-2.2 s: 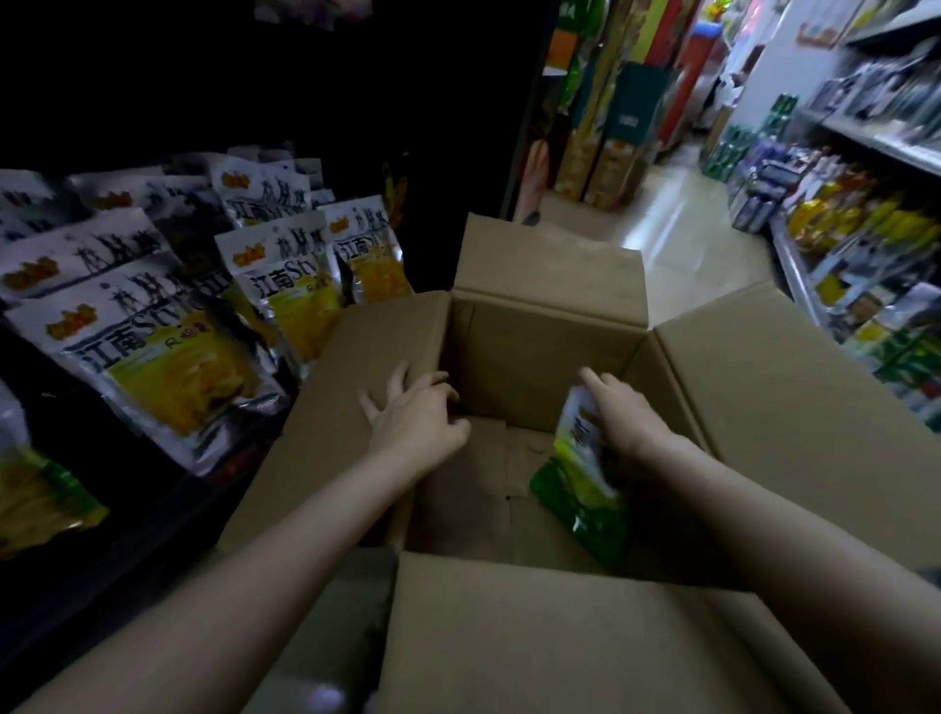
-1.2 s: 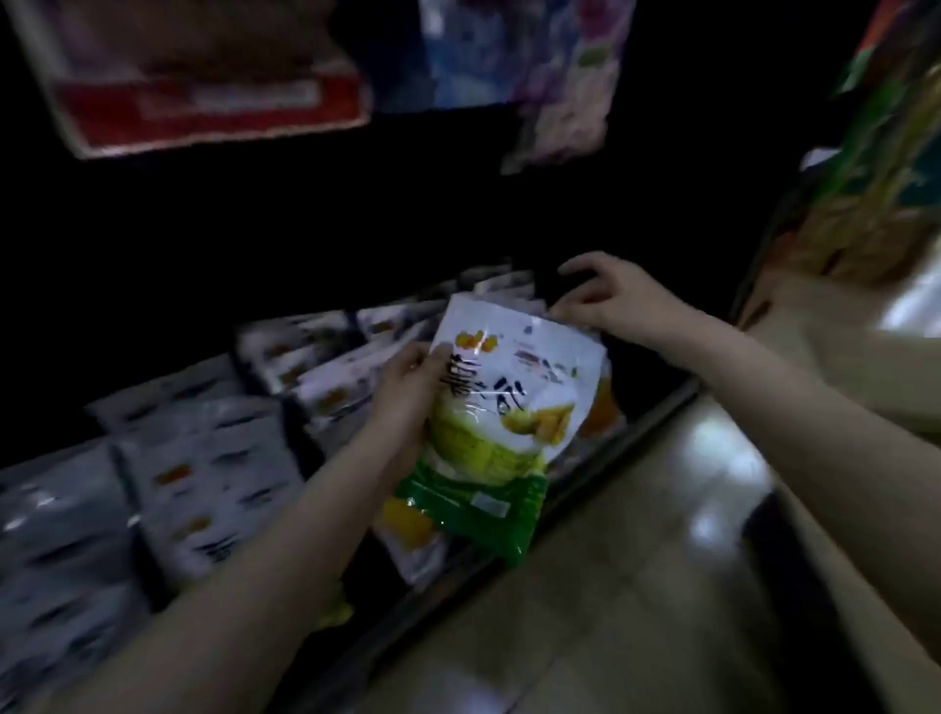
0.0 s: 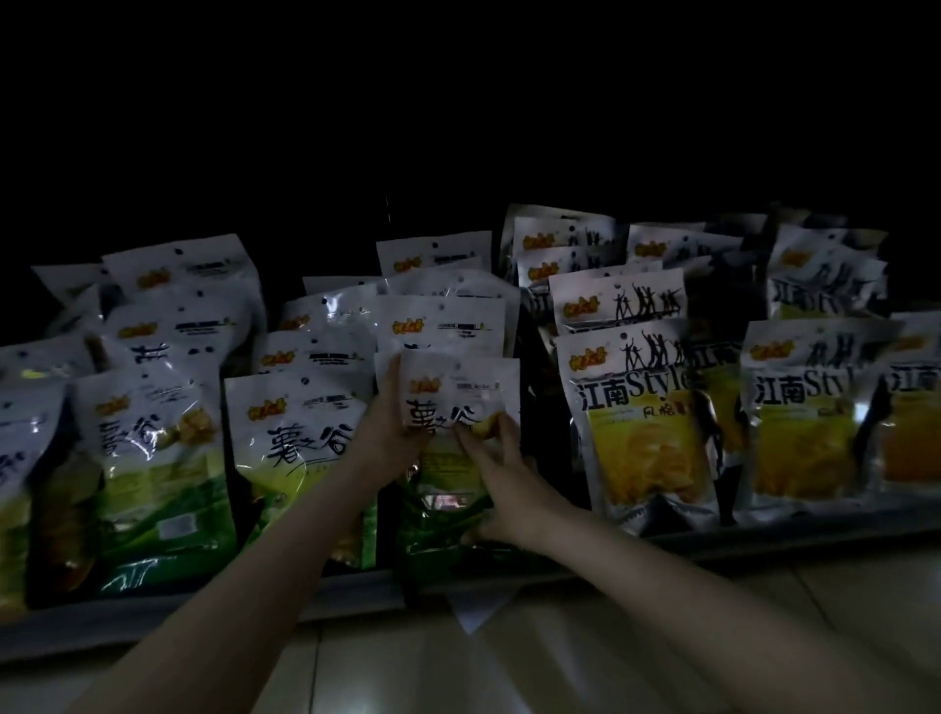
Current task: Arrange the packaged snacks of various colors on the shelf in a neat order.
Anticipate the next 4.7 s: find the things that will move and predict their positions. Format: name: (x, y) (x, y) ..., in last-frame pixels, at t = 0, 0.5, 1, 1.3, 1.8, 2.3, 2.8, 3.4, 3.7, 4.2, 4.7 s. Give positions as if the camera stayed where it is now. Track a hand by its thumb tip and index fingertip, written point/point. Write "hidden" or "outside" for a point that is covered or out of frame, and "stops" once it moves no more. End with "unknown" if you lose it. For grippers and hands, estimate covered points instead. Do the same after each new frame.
yellow and white snack bag: (816, 287) (816, 287) (816, 287) (816, 287) (816, 287) (816, 287) (816, 287) (796, 296) (780, 297) outside (811, 436)
yellow and white snack bag: (806, 420) (806, 420) (806, 420) (806, 420) (817, 425) (781, 419) (754, 417) (730, 313) stops
left hand: (433, 428)/(391, 350) (416, 481)/(360, 401) (466, 449)/(439, 375) (513, 488)/(467, 410) (760, 385)/(746, 314) (717, 434)/(693, 346) (719, 394)/(669, 316) (762, 367)/(731, 313) (756, 357)/(731, 307) (725, 399)/(707, 330) (825, 460)/(801, 389)
right hand: (466, 537)/(449, 420) (494, 504)/(469, 421) (512, 483)/(489, 413) (579, 432)/(560, 360) (860, 345)/(882, 294) (775, 420)/(844, 326) (772, 423)/(798, 334) (834, 296)/(856, 229) (819, 251)/(808, 259) outside (820, 347)/(775, 331)

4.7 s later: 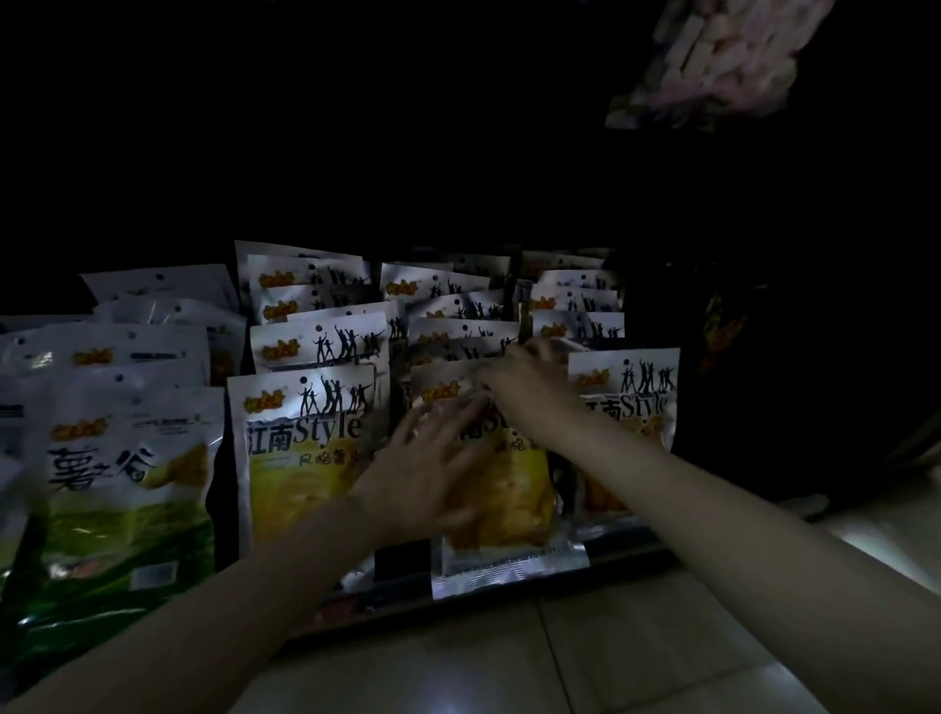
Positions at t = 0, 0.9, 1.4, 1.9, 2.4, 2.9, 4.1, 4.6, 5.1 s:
yellow and white snack bag: (496, 474) (485, 450) (477, 472) (483, 460) (480, 469) (445, 467) stops
left hand: (483, 501)/(482, 428) (484, 541)/(486, 434) (447, 566)/(453, 438) (476, 478)/(476, 372) (574, 398)/(544, 320) (598, 370)/(564, 313) (557, 309)/(559, 300) (542, 318)/(528, 295) (551, 325)/(535, 292)
right hand: (502, 387)/(472, 371) (513, 525)/(485, 414) (514, 536)/(469, 436) (542, 483)/(520, 405) (597, 397)/(624, 321) (616, 358)/(621, 311) (579, 259)/(562, 255) (614, 298)/(600, 264) (631, 285)/(618, 276)

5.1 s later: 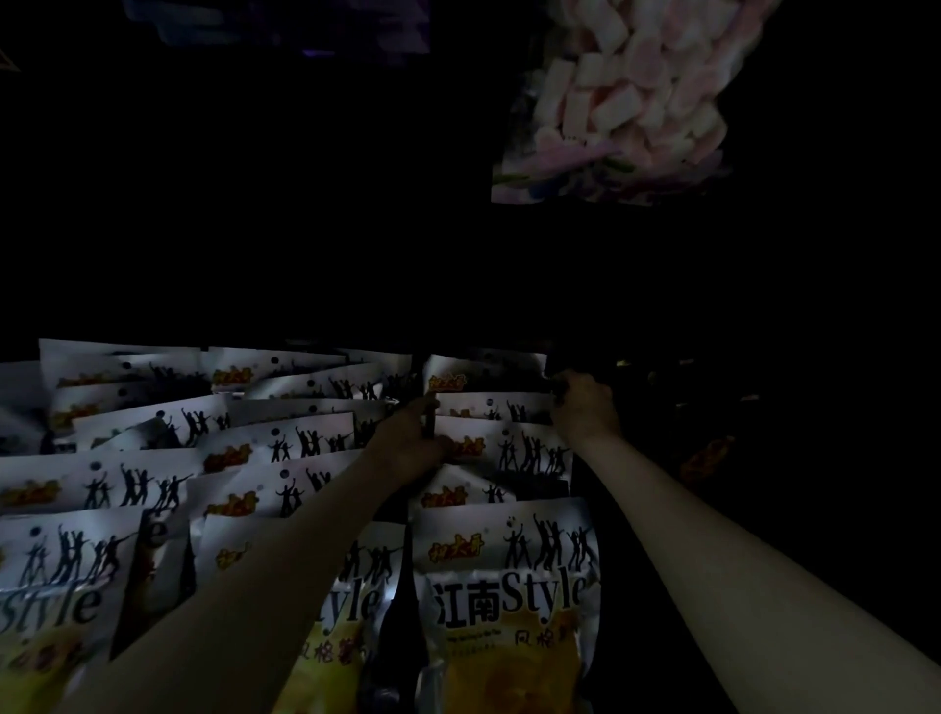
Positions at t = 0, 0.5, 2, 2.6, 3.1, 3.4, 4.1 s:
yellow and white snack bag: (301, 633) (301, 633) (301, 633) (301, 633) (303, 648) (306, 669) (287, 663)
left hand: (450, 445)/(439, 398) (413, 419)/(408, 403) (441, 712)/(441, 587) (399, 645)/(419, 530) (175, 518)/(189, 503) (199, 546)/(195, 516) (183, 493)/(234, 436)
right hand: (566, 392)/(554, 378) (549, 431)/(545, 421) outside/(523, 566) (445, 669)/(483, 501) (288, 512)/(288, 509) (308, 530)/(338, 471) (288, 435)/(287, 402)

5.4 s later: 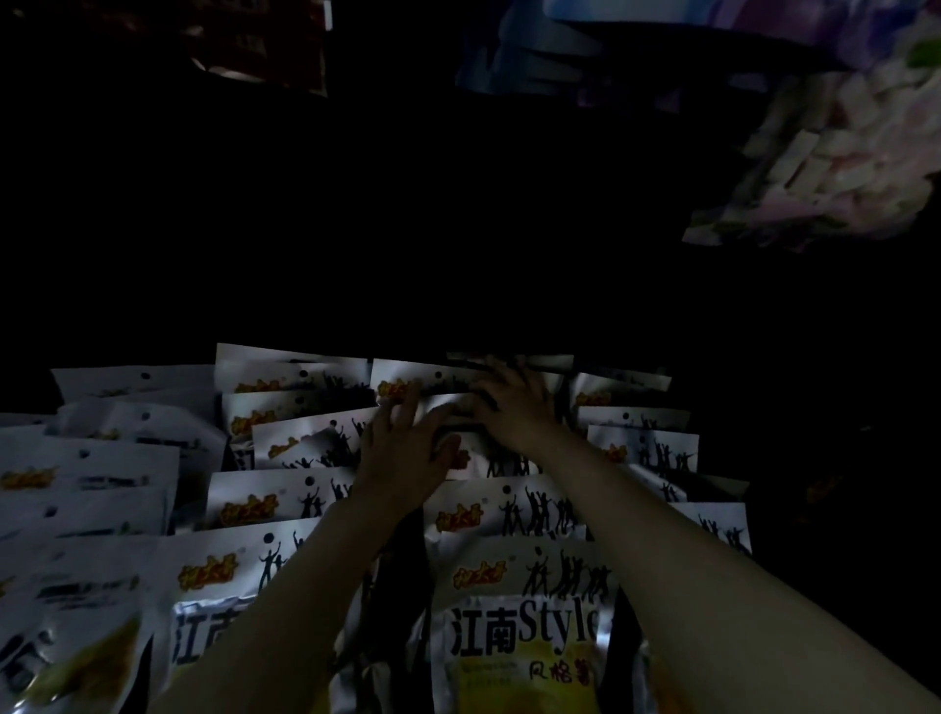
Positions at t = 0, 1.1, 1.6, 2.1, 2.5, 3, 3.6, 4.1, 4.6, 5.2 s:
yellow and white snack bag: (419, 380) (407, 357) (242, 519) outside outside (262, 658) outside outside stops
yellow and white snack bag: hidden hidden hidden (59, 626) (59, 626) (59, 626) (59, 626) (59, 626) (237, 446) (165, 453)
left hand: (457, 442)/(447, 389) (337, 426)/(335, 387) (129, 429)/(146, 380) outside outside outside/(269, 627) (280, 517)/(223, 421) (230, 465)/(202, 400) (231, 502)/(252, 471) (223, 469)/(238, 451)
right hand: (469, 395)/(467, 371) (449, 295)/(429, 275) (334, 331)/(311, 322) outside/(220, 608) outside/(280, 712) outside/(295, 590) (259, 535)/(343, 423) (319, 454)/(352, 393) (352, 430)/(362, 406) (359, 404)/(340, 403)

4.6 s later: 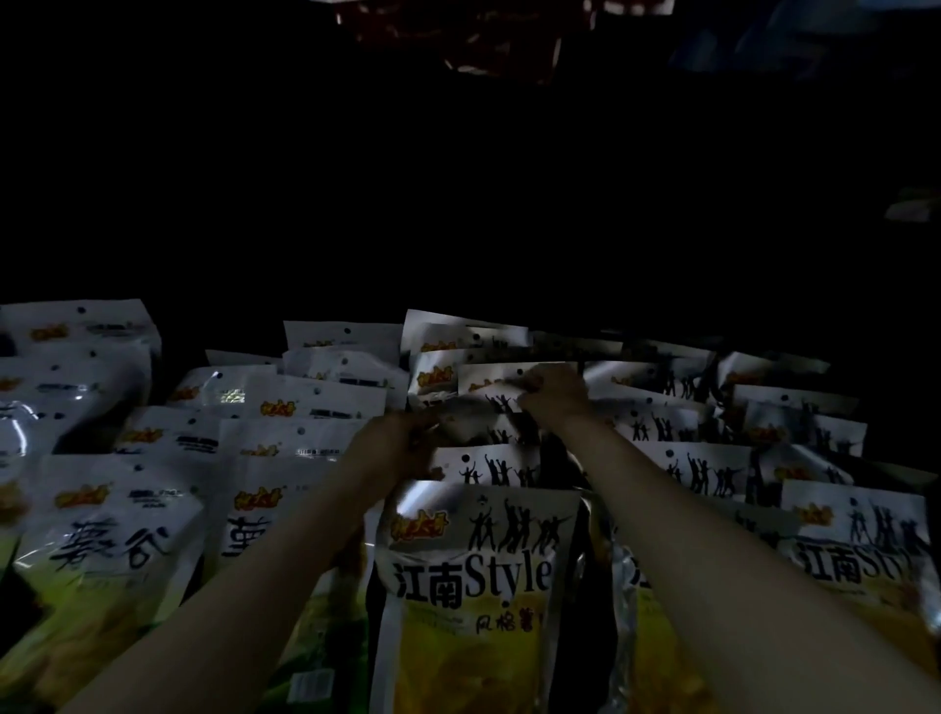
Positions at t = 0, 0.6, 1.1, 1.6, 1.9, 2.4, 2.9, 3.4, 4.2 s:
yellow and white snack bag: (507, 383) (470, 381) (485, 389) (481, 396) stops
yellow and white snack bag: (444, 371) (444, 371) (444, 371) (479, 361) (480, 343) (468, 358) (482, 364) stops
left hand: (430, 437)/(439, 414) (427, 409)/(433, 396) (434, 395)/(446, 383) (444, 397)/(436, 343) (431, 382)/(428, 343) (436, 380)/(423, 332) (435, 358)/(438, 329) (620, 560)/(604, 501) (554, 537)/(562, 530)
right hand: (518, 388)/(522, 368) (532, 364)/(519, 362) (516, 361)/(514, 349) (537, 346)/(528, 346) (532, 305)/(520, 303) (517, 342)/(500, 337) (607, 367)/(576, 344) (687, 512)/(670, 433) (609, 517)/(603, 473)

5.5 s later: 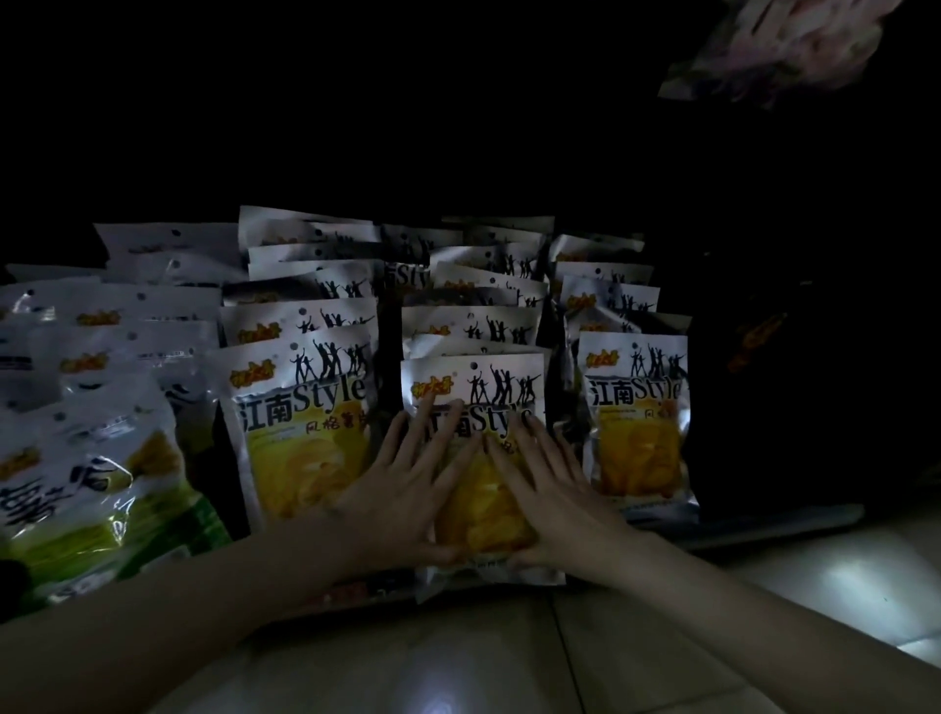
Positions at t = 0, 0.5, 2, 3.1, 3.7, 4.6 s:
yellow and white snack bag: (478, 468) (471, 418) stops
left hand: (470, 553)/(460, 431) (454, 512)/(466, 396) (458, 267)/(440, 235) (404, 267)/(408, 253) (401, 264)/(394, 208) (394, 272)/(398, 269)
right hand: (493, 557)/(495, 424) (487, 503)/(483, 376) (504, 257)/(501, 236) (484, 242)/(477, 224) (459, 244)/(446, 251) (459, 232)/(454, 229)

